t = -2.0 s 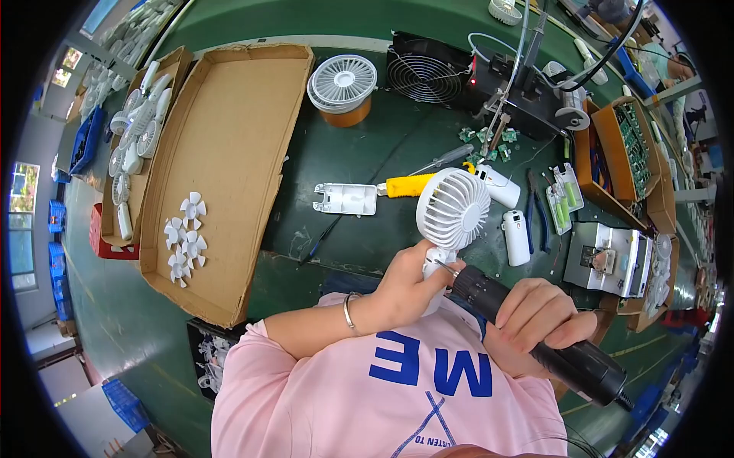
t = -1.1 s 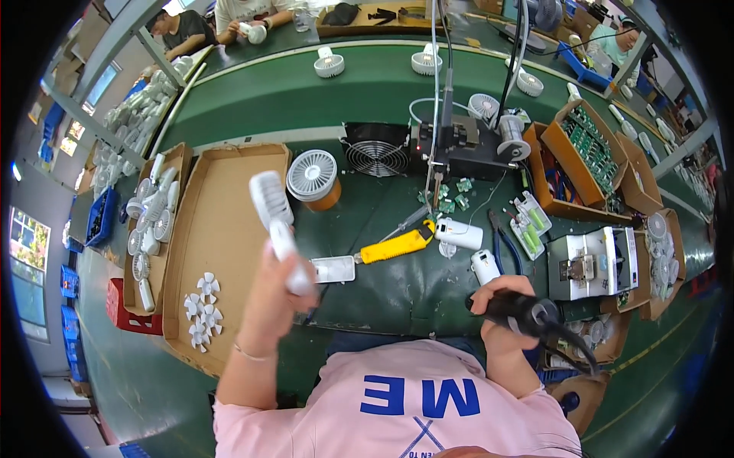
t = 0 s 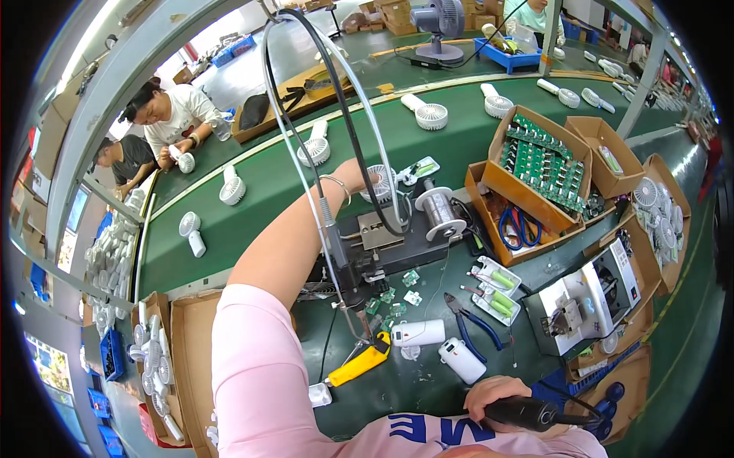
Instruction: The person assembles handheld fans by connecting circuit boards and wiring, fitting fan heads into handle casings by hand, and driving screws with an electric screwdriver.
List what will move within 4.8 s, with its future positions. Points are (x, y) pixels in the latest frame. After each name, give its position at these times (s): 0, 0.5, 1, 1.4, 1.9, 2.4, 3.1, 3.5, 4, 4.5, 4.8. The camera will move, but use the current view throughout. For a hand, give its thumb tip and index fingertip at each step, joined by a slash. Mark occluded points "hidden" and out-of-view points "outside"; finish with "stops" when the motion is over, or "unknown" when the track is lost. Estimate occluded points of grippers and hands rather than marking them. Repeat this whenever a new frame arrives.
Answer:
black electric screwdriver: (518, 412) (520, 388) (531, 358) (512, 335) stops
white fan head with wired circuit board and open handle: (380, 183) (319, 135) (115, 326) (248, 455) (312, 408) (331, 396) (333, 394) (340, 398) (357, 406) (371, 408) (377, 401)
left hand: (382, 182)/(365, 182) (323, 135)/(314, 135) (134, 265)/(128, 252) outside/(219, 404) (298, 421)/(298, 389) (324, 411)/(317, 382) (322, 398)/(328, 379) (329, 402)/(334, 382) (342, 408)/(354, 390) (365, 410)/(372, 391) (384, 423)/(380, 411)
right hand: (481, 419)/(483, 407) (496, 406)/(501, 375) (537, 359)/(528, 341) (463, 406)/(453, 387) (413, 409)/(403, 402) (405, 404)/(409, 390) (408, 412)/(406, 402) (410, 415)/(411, 397) (403, 414)/(399, 410) (409, 404)/(407, 404) (396, 416)/(395, 415)

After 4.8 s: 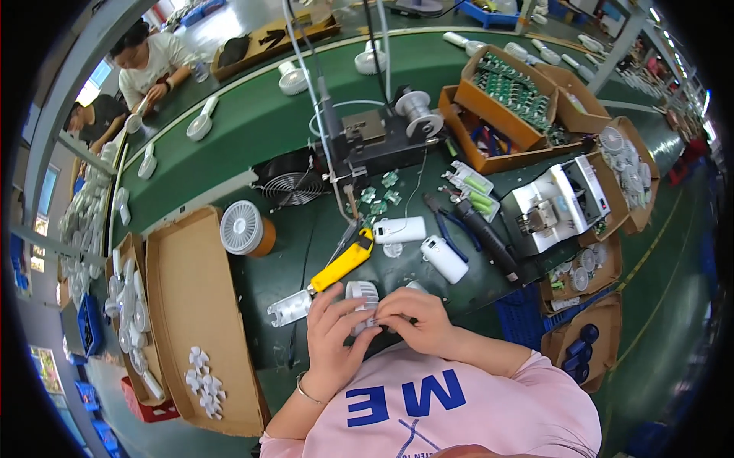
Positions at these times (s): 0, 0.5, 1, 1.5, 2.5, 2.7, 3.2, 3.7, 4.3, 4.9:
white fan head with wired circuit board and open handle: (362, 305) (357, 321) (364, 331) (378, 351) (388, 371) (393, 369) (395, 374) (393, 374) (369, 315) (372, 318)
left hand: (372, 330)/(368, 311) (369, 329)/(365, 321) (349, 308)/(346, 311) (348, 305)/(353, 299) (388, 323)/(396, 321) (395, 321)/(402, 320) (404, 329)/(407, 324) (412, 330)/(417, 327) (344, 306)/(341, 299) (349, 301)/(353, 302)
right hand: (384, 319)/(383, 316) (381, 328)/(377, 325) (372, 324)/(372, 320) (379, 328)/(378, 323) (399, 364)/(397, 359) (402, 367)/(403, 363) (406, 365)/(405, 363) (410, 376)/(403, 376) (376, 318)/(373, 308) (385, 320)/(384, 311)

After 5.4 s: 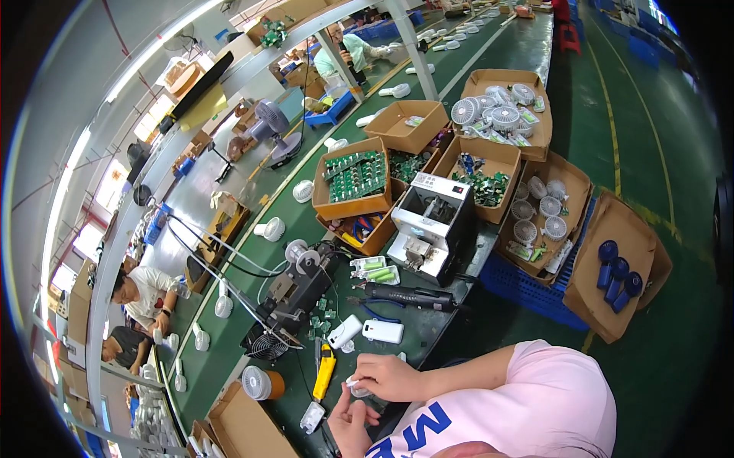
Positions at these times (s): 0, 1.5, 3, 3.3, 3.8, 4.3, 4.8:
white fan head with wired circuit board and open handle: (360, 388) (301, 397) (321, 376) (331, 360) (459, 260) (492, 104) (301, 197)
left hand: (358, 400)/(348, 384) (335, 407)/(321, 384) (350, 411)/(331, 391) unknown
right hand: (359, 384)/(360, 382) (356, 389)/(352, 377) (396, 377)/(391, 356) (405, 367)/(402, 344) (470, 246)/(470, 224) (493, 105)/(494, 96) (279, 440)/(276, 439)

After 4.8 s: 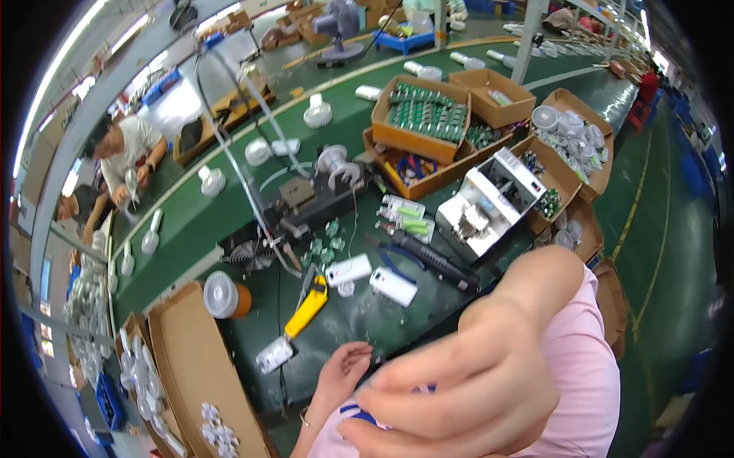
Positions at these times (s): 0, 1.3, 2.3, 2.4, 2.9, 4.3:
cardboard tray with fan blades: (197, 372) (181, 390) (171, 374) (167, 375) (128, 372) (139, 358)
left hand: (366, 361)/(365, 347) (255, 400)/(236, 381) (231, 451)/(231, 449) (222, 453)/(223, 448) (163, 419)/(167, 416) (160, 409)/(166, 397)
right hand: outside (325, 343)/(318, 344) (323, 359)/(318, 359) (323, 359)/(319, 360) (326, 356)/(321, 357) (331, 350)/(323, 352)

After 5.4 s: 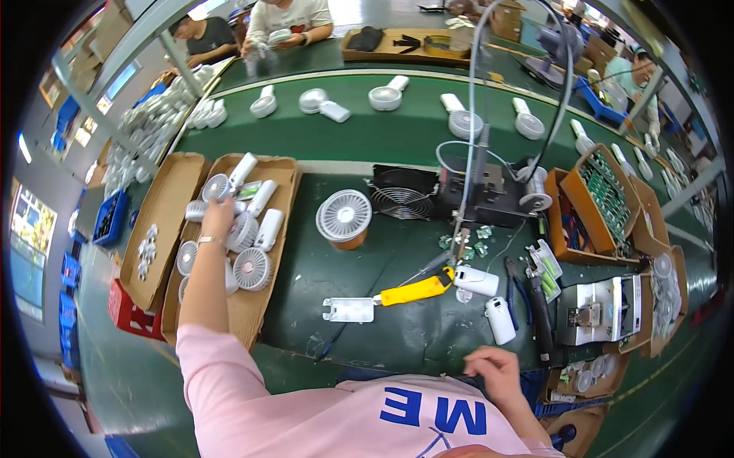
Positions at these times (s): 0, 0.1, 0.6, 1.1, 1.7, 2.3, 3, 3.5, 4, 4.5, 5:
black electric screwdriver: (541, 317) (541, 317) (541, 317) (557, 318) (516, 366) (497, 400) (497, 390) (507, 381) (569, 336) (533, 311) (524, 319)
white handheld fan: (210, 211) (213, 207) (337, 266) (391, 295) (394, 310) (419, 318) (419, 319) (419, 322) (407, 316) stops
white handle cover: hidden hidden (345, 312) (403, 346) (405, 354) (420, 361) (421, 362) (425, 362) (419, 357) (437, 354) (425, 341)
left hand: (227, 196)/(217, 199) (221, 202)/(216, 200) (344, 316)/(344, 262) (405, 333)/(404, 298) (419, 352)/(417, 317) (437, 348)/(443, 336) (438, 349)/(442, 339) (441, 354)/(446, 341) (429, 345)/(439, 323) (424, 337)/(427, 308) (414, 328)/(417, 311)
right hand: (472, 364)/(467, 360) (506, 358)/(496, 354) (566, 350)/(535, 336) (596, 357)/(591, 333) (553, 369)/(481, 348) (500, 411)/(521, 383) (480, 392)/(514, 380) (542, 420)/(516, 371) (580, 356)/(585, 311) (541, 322)/(518, 322) (416, 352)/(430, 323)

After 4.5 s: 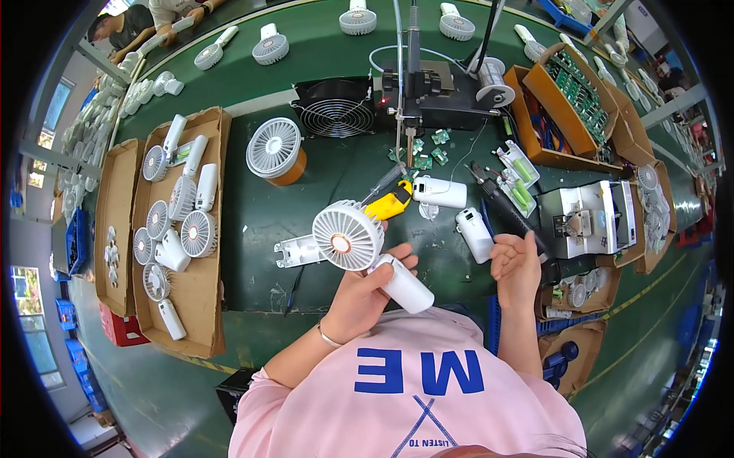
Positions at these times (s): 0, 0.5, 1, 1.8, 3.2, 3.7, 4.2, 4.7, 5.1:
black electric screwdriver: (513, 221) (504, 231) (504, 231) (504, 231) (504, 231) (504, 231) (504, 231) (504, 231) (523, 234)
white handheld fan: (367, 252) (369, 251) (379, 254) (370, 255) (380, 259) (333, 232) (347, 232) (355, 240) (366, 247)
white handle cover: (405, 285) (390, 272) (395, 278) (439, 225) (439, 225) (412, 249) (371, 266) (380, 279) (391, 288)
left hand: (388, 267)/(388, 232) (377, 257)/(378, 238) (391, 265)/(389, 246) (374, 259)/(381, 240) (387, 277)/(405, 265) (348, 243)/(361, 224) (375, 249)/(372, 227) (381, 262)/(382, 228) (389, 276)/(392, 238)
right hand: (524, 234)/(497, 235) (387, 284)/(395, 249) (395, 289)/(406, 258) (402, 284)/(406, 273) (419, 253)/(434, 222) (421, 273)/(428, 238) (385, 285)/(383, 255) (542, 271)/(511, 262) (581, 277)/(565, 249)

